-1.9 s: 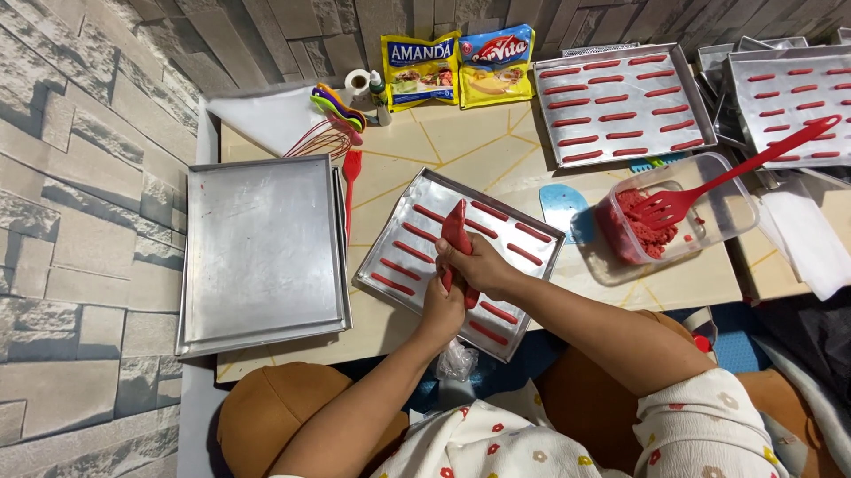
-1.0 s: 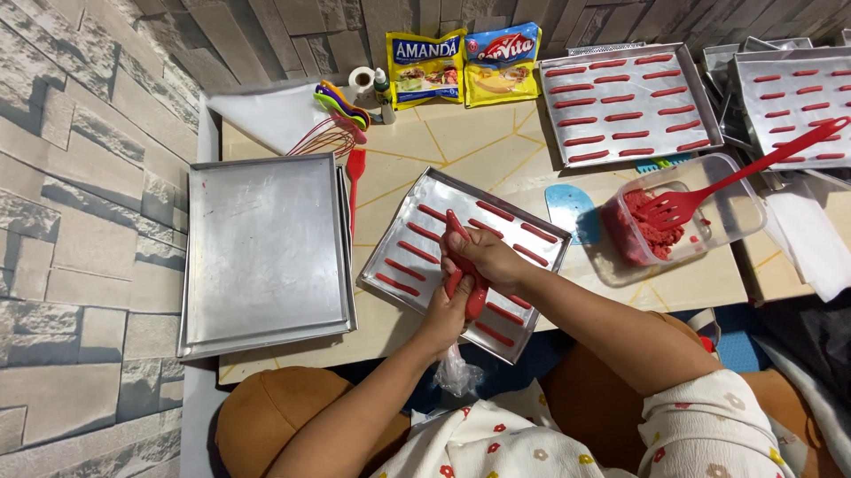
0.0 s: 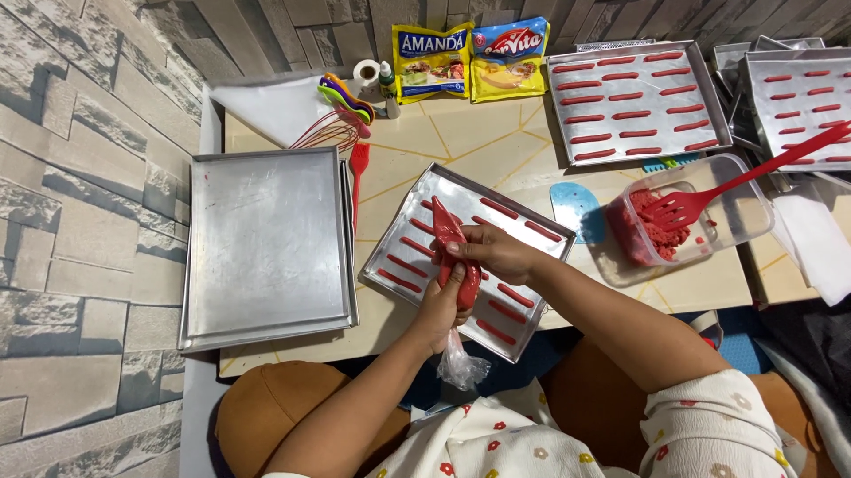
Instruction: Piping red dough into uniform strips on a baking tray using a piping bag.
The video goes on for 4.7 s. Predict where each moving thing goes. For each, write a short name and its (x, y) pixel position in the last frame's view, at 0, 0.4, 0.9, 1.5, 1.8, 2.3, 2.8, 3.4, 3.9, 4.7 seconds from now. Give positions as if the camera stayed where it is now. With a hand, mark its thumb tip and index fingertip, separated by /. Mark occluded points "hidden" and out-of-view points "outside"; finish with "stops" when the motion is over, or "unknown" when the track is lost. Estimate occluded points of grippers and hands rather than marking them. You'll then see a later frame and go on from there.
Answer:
piping bag of red dough: (456, 256) (454, 255) (424, 245) (421, 243) (407, 237) (406, 238) (406, 238) (412, 239) (444, 250) (511, 224)
metal baking tray with red dough strips: (469, 262) (469, 262) (469, 260) (483, 254) (489, 251) (488, 252) (488, 251) (488, 252) (484, 266) (484, 266)
left hand: (463, 264)/(468, 284) (485, 275)/(473, 283) (448, 257)/(448, 265) (447, 251)/(448, 263) (432, 243)/(429, 248) (430, 244)/(427, 248) (430, 244)/(429, 251) (437, 248)/(434, 255) (467, 263)/(464, 275) (495, 283)/(506, 274)
right hand: (443, 245)/(434, 249) (445, 247)/(443, 255) (519, 198)/(515, 187) (533, 196)/(523, 195) (498, 200)/(490, 187) (475, 208)/(469, 200) (476, 208)/(471, 197) (514, 187)/(501, 181) (462, 196)/(455, 208) (493, 175)/(493, 185)

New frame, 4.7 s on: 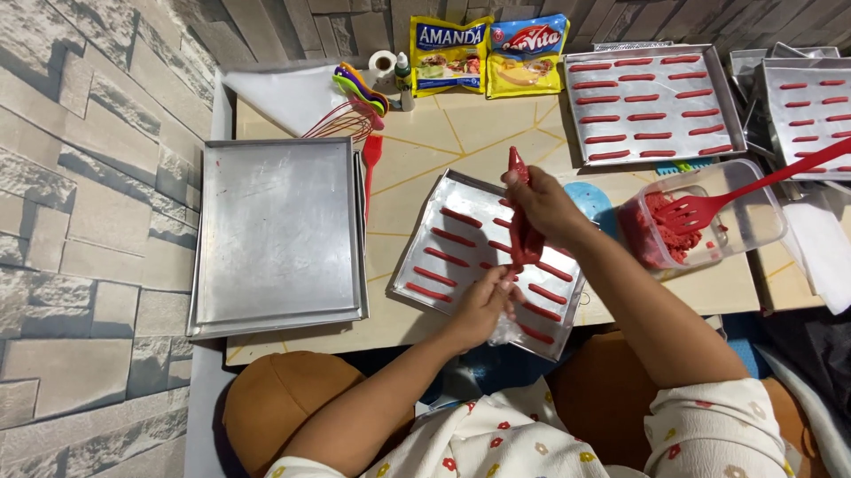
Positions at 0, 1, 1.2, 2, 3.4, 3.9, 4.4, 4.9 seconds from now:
piping bag of red dough: (524, 223) (509, 231) (508, 231) (522, 234) (539, 241) (533, 244) (410, 236) (400, 233)
left hand: (506, 281)/(517, 273) (511, 263)/(520, 260) (511, 262)/(521, 258) (525, 266)/(532, 266) (540, 273)/(551, 267) (545, 282)/(535, 260) (439, 241)/(396, 220) (430, 236)/(411, 221)
right hand: (508, 173)/(507, 183) (463, 201)/(478, 206) (461, 203)/(478, 208) (483, 207)/(491, 212) (500, 211)/(509, 217) (500, 203)/(504, 214) (539, 203)/(532, 184) (550, 209)/(543, 206)

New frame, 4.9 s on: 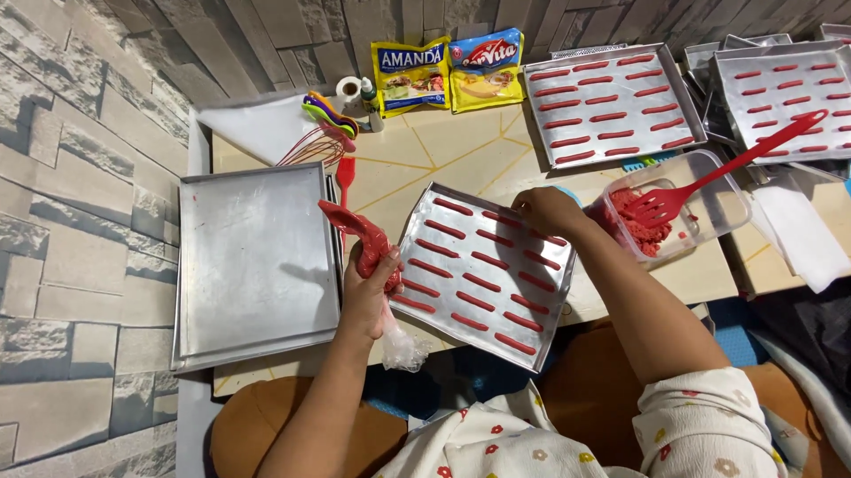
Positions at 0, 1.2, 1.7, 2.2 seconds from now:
metal baking tray with red dough strips: (479, 275) (456, 221) (456, 210) (569, 110)
left hand: (399, 249)/(382, 236) (395, 253)/(381, 248) stops
right hand: (522, 212)/(516, 210) (536, 188)/(532, 184) (536, 169)/(523, 162) (677, 125)/(671, 111)

